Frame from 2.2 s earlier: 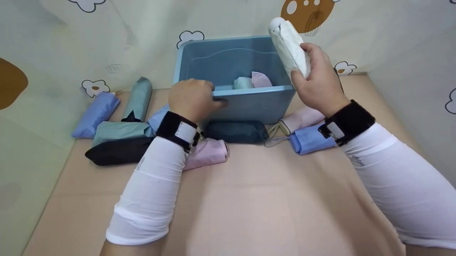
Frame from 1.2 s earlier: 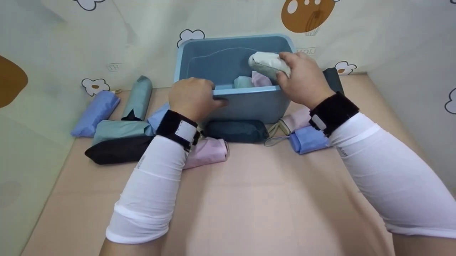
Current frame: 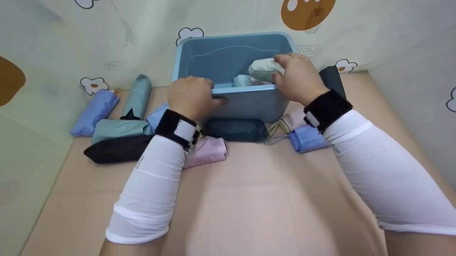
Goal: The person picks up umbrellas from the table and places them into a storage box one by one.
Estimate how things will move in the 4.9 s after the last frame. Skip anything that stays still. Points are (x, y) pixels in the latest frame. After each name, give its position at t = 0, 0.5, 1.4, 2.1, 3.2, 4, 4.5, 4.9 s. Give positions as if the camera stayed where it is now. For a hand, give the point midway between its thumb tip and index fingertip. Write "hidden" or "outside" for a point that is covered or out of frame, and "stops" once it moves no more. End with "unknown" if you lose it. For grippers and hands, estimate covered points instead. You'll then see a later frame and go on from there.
right hand: (272, 67) (271, 68) (270, 69) (269, 70) (268, 72) (270, 75) (272, 74) (298, 79)

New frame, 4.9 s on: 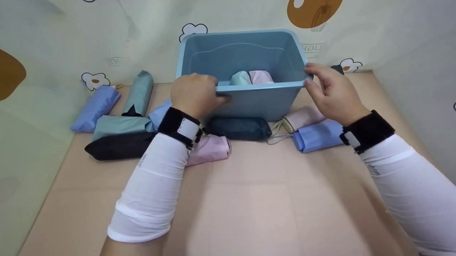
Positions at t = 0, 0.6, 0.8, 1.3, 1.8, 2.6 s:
periwinkle blue folded umbrella: (319, 136) (319, 136) (321, 136) (320, 138) (324, 114) (291, 22)
right hand: (303, 78) (325, 117) (322, 124) (323, 139) (325, 122) (295, 36)

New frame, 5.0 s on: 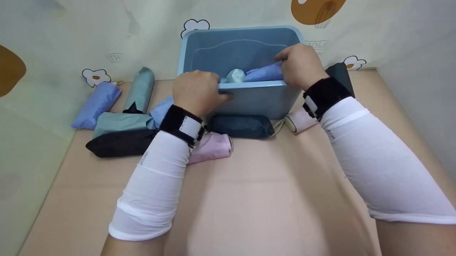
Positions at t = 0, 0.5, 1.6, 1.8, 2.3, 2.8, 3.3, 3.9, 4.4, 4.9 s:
periwinkle blue folded umbrella: (265, 73) (252, 77) stops
pink folded umbrella with cream strap: (301, 121) (301, 121) (301, 121) (301, 121) (301, 121) (301, 121) (314, 117) (314, 119) (309, 122) (308, 123)
right hand: (277, 62) (279, 59) (293, 66) (297, 67) (309, 66) (335, 95) (322, 98) (320, 108) (316, 115) (316, 122)

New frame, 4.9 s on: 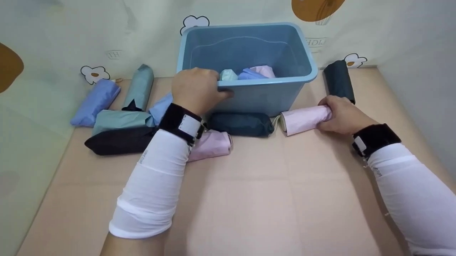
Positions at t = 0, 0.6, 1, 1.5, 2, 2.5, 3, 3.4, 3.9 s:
pink folded umbrella with cream strap: (308, 119) (307, 124) (308, 124) (308, 120) (309, 99) (301, 61) (281, 43) (280, 38) (278, 44)
right hand: (316, 119) (313, 126) (313, 126) (308, 123) (306, 106) (303, 75) (291, 58) stops

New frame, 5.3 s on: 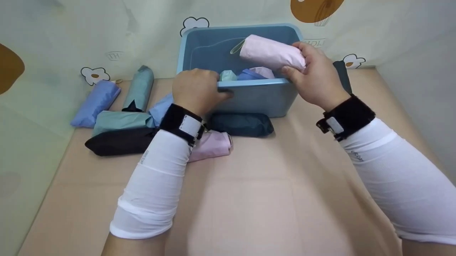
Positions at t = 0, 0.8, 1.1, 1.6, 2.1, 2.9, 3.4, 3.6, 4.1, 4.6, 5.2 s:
pink folded umbrella with cream strap: (273, 55) (272, 60) (272, 62) (271, 65) (269, 68) (254, 64) stops
dark green folded umbrella: (343, 77) (343, 77) (343, 77) (343, 77) (343, 77) (343, 77) (343, 77) (343, 77) (339, 83) (339, 86) (343, 87)
right hand: (285, 60) (283, 62) (283, 63) (282, 63) (282, 61) (299, 63) (347, 66) (347, 76) (324, 103) (330, 108) (342, 103)

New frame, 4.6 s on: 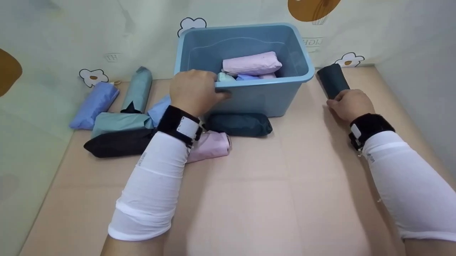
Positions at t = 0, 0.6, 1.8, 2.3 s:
dark green folded umbrella: (336, 86) (339, 87) (336, 51) (316, 40)
right hand: (329, 107) (341, 102) (341, 67) (323, 55)

